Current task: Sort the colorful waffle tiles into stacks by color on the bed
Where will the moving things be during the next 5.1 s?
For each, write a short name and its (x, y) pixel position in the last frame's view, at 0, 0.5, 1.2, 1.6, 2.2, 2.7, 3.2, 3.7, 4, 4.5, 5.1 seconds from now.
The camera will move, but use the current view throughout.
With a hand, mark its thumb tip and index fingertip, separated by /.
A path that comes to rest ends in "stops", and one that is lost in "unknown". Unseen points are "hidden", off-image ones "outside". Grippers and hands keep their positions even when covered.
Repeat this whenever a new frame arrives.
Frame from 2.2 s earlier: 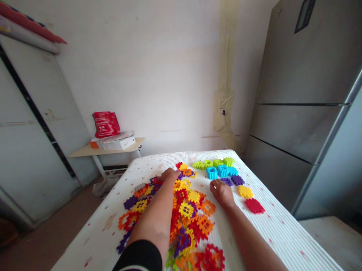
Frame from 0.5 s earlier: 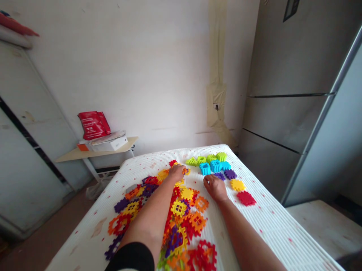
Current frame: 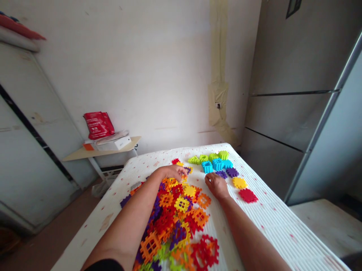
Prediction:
purple lattice waffle tile: (187, 170) (186, 171) (156, 196) (155, 192) (153, 189) (153, 186) (154, 186) (159, 194) (167, 197) (221, 174) (219, 174)
left hand: (181, 184)/(185, 176) (189, 171)/(188, 168) (160, 198)/(162, 196) (135, 205)/(137, 205) (130, 200)/(132, 198) (155, 190)/(150, 188) (150, 189)/(149, 188) (162, 200)/(158, 203) (164, 202)/(162, 201) (134, 199)/(134, 197) (137, 199)/(136, 198)
right hand: (207, 177)/(206, 181) (207, 177)/(206, 181) (206, 179)/(205, 181) (207, 181)/(207, 184) (207, 183)/(207, 186) (206, 183)/(206, 186) (206, 182)/(205, 185) (166, 207)/(167, 194) (170, 203)/(171, 191) (219, 176)/(223, 176) (219, 176)/(222, 176)

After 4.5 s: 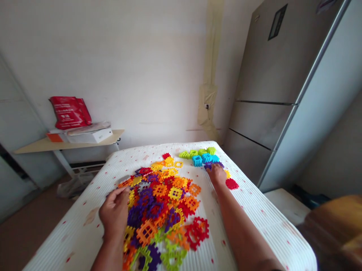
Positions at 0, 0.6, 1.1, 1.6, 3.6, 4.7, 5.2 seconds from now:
left hand: (128, 189)/(126, 188) (130, 189)/(129, 189) (133, 174)/(134, 170) (141, 172)/(138, 170) unknown
right hand: (208, 168)/(211, 168) (207, 169)/(210, 169) (195, 172)/(194, 175) (195, 173)/(194, 176) (195, 174)/(194, 176) (157, 203)/(158, 189) (160, 199)/(161, 183)

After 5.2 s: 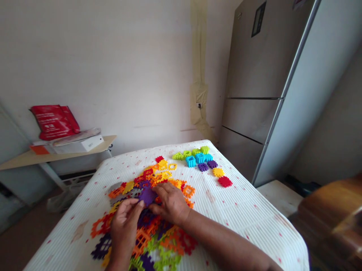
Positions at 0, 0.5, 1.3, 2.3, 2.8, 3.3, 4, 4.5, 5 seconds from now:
solid purple waffle tile: (148, 196) (212, 161) hidden (211, 164) stops
left hand: (143, 202)/(137, 200) (97, 210)/(90, 209) (100, 212)/(103, 208) (113, 202)/(120, 197) (119, 207)/(116, 200) (120, 207)/(117, 197) (119, 209)/(117, 204) (121, 208)/(121, 210) (122, 209)/(122, 202)
right hand: (150, 206)/(151, 189) (213, 163)/(215, 162) (202, 161)/(203, 163) (190, 172)/(190, 175) stops

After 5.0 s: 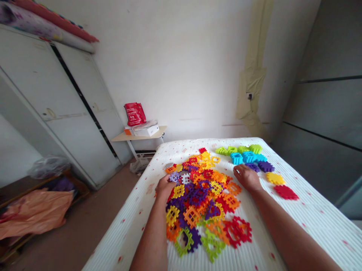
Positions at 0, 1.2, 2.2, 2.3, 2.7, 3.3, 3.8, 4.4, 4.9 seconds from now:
purple lattice waffle tile: (174, 178) (195, 184) (252, 164) stops
purple lattice waffle tile: hidden (191, 187) (192, 181) (192, 182) (192, 182) (194, 177) (194, 180) (196, 180) (232, 160)
left hand: (175, 183)/(175, 178) (184, 186)/(190, 184) (185, 181)/(188, 176) (185, 182)/(188, 175) (185, 182)/(189, 175) (186, 181)/(189, 173) (189, 182)/(196, 176) (192, 183)/(198, 179) (185, 179)/(186, 173)
right hand: (235, 170)/(234, 172) (205, 182)/(205, 175) (250, 166)/(252, 167) (250, 167)/(253, 168) (251, 168)/(252, 169) (228, 168)/(227, 167) (195, 186)/(198, 183) (196, 187)/(198, 183) (233, 168)/(233, 162)

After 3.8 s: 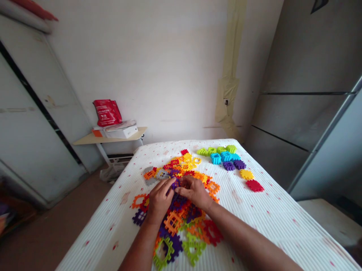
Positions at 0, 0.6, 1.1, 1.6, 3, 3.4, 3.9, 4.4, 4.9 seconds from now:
purple lattice waffle tile: (175, 184) (177, 183) (212, 160) (228, 163) stops
purple open-frame waffle tile: hidden hidden hidden hidden (183, 193) (176, 188) (181, 184) (199, 170) (216, 169)
left hand: (169, 186)/(177, 179) (173, 187)/(179, 182) (166, 183)/(167, 177) (166, 183)/(167, 180) (181, 201)/(184, 186) (174, 192)/(175, 173) (178, 190)/(179, 173) (173, 185)/(170, 170) (171, 184)/(168, 170)
right hand: (176, 190)/(179, 186) (177, 191)/(180, 186) (213, 168)/(212, 162) (230, 167)/(230, 167) (213, 169)/(210, 171) (201, 173)/(199, 172) (179, 191)/(181, 183) (199, 175)/(200, 169) (217, 172)/(217, 171)

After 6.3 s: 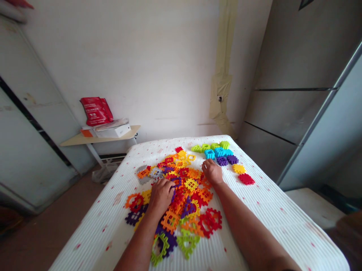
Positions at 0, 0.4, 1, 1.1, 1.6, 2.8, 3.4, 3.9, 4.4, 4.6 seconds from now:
purple open-frame waffle tile: (176, 181) (175, 179) (197, 164) (204, 162) (210, 163) hidden (213, 163) stops
left hand: (172, 187)/(175, 186) (169, 185)/(174, 184) (169, 183)/(172, 173) (169, 184)/(172, 173) (170, 184)/(172, 176) (157, 175)/(161, 174) (165, 166)/(163, 165) (168, 164)/(167, 162) (168, 170)/(170, 162) (168, 167)/(169, 160)
right hand: (203, 164)/(203, 167) (189, 175)/(188, 171) (196, 169)/(198, 164) (203, 166)/(206, 162) (209, 166)/(212, 164) (204, 165)/(206, 164) (201, 166)/(200, 168) stops

